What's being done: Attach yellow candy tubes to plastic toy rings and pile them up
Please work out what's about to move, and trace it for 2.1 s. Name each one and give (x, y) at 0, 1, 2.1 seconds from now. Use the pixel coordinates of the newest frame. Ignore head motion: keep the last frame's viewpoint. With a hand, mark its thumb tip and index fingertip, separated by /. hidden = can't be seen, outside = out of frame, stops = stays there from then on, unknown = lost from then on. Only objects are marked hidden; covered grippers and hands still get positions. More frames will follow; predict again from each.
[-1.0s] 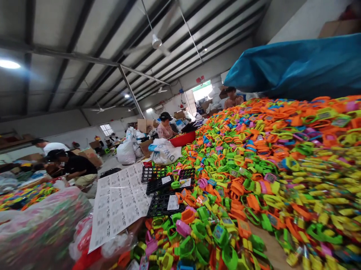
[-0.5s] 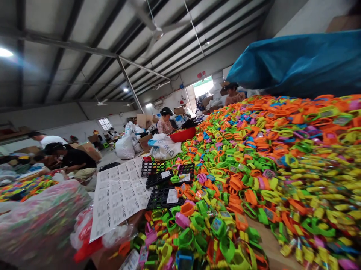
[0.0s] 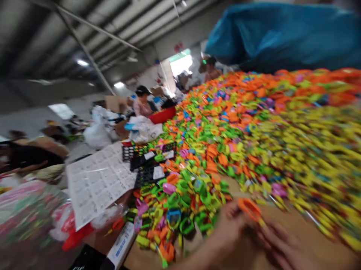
right hand: (256, 222)/(254, 222) (265, 206)/(257, 201) (266, 208)/(260, 198)

